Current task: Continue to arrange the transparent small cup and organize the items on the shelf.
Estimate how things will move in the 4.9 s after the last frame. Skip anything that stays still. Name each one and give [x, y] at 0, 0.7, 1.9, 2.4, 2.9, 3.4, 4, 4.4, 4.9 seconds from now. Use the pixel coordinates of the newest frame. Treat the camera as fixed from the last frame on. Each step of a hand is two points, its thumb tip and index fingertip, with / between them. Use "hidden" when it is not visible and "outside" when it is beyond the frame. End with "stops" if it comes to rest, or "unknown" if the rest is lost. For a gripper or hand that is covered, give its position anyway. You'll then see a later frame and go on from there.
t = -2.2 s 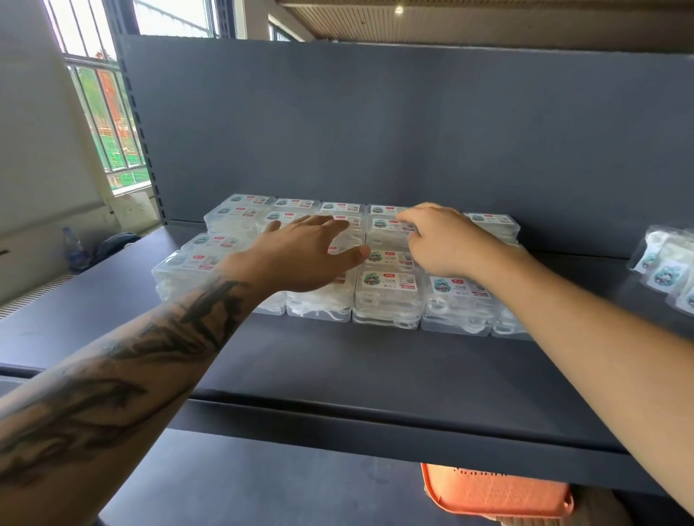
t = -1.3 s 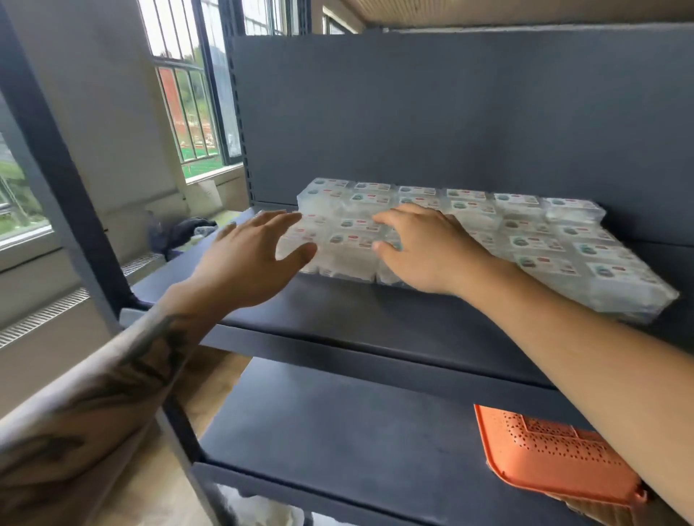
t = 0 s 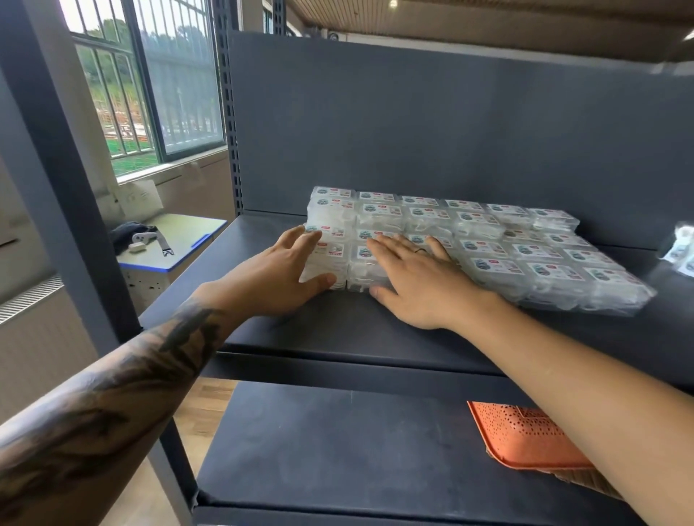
clear plastic box of floss picks: [616, 285] [616, 285] [616, 285] [616, 285] [631, 286] [614, 287] [617, 288] [619, 290] [623, 291]
left hand: [334, 276]/[320, 227] [460, 283]/[446, 236] [579, 295]/[550, 244] [577, 297]/[549, 251] [592, 297]/[560, 244] [615, 297]/[582, 246] [619, 299]/[584, 248] [619, 302]/[582, 249] [624, 303]/[585, 250]
right hand: [370, 283]/[371, 231] [483, 286]/[493, 237] [587, 297]/[590, 246] [589, 305]/[590, 258] [599, 300]/[605, 248] [617, 266]/[618, 247] [615, 264]/[592, 252] [610, 265]/[586, 256] [615, 259]/[591, 250]

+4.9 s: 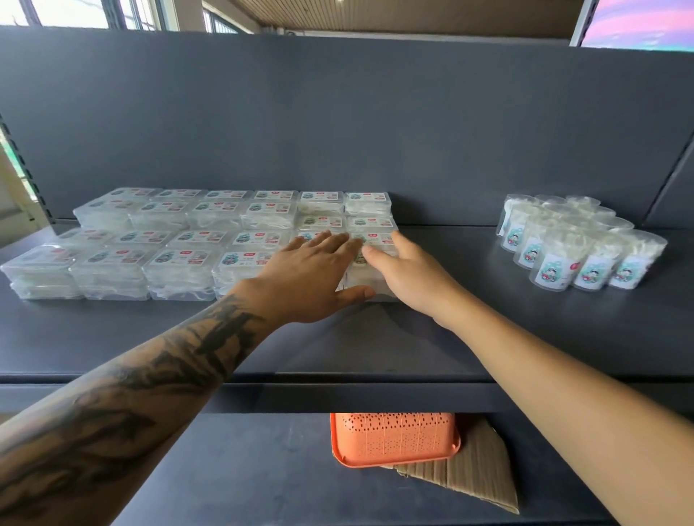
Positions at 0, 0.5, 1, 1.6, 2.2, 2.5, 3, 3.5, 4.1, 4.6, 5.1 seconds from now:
left hand: [375, 287]/[361, 233] [384, 289]/[368, 230] [382, 289]/[369, 231] [387, 284]/[369, 226] [387, 239]/[361, 219] [386, 240]/[362, 219] [386, 240]/[361, 221] [395, 242]/[375, 225] [445, 294]/[424, 259] [575, 331]/[549, 280] [638, 213]/[601, 191]
right hand: [366, 241]/[368, 232] [366, 208]/[358, 214] [373, 220]/[361, 221] [379, 213]/[371, 223] [377, 188]/[370, 204] [378, 198]/[364, 214] [377, 199]/[360, 217] [413, 239]/[420, 228] [463, 308]/[466, 263] [603, 336]/[604, 286] [679, 213]/[661, 184]

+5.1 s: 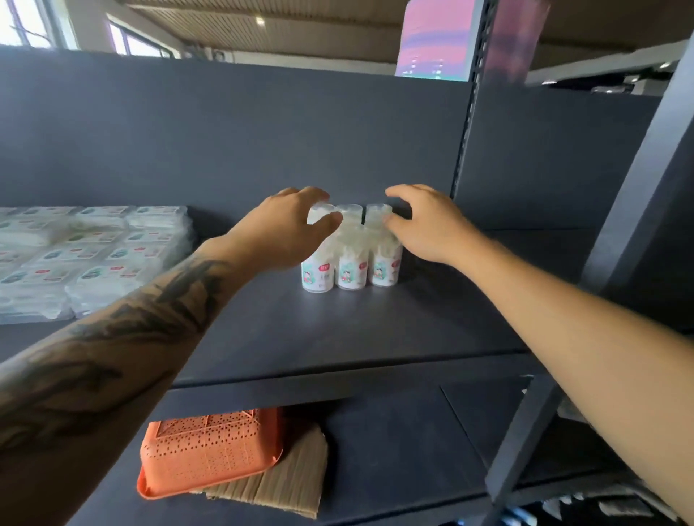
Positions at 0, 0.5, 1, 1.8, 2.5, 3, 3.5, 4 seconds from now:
left hand: [337, 215]/[328, 197] [344, 202]/[331, 192] [347, 210]/[334, 198] [351, 193]/[338, 199] [355, 217]/[343, 210] [354, 185]/[344, 191] [362, 247]/[359, 221] [361, 247]/[361, 224]
right hand: [390, 214]/[388, 190] [370, 200]/[369, 181] [366, 211]/[372, 206] [365, 202]/[363, 205] [375, 216]/[371, 222] [381, 205]/[372, 209] [386, 229]/[380, 234] [384, 230]/[381, 239]

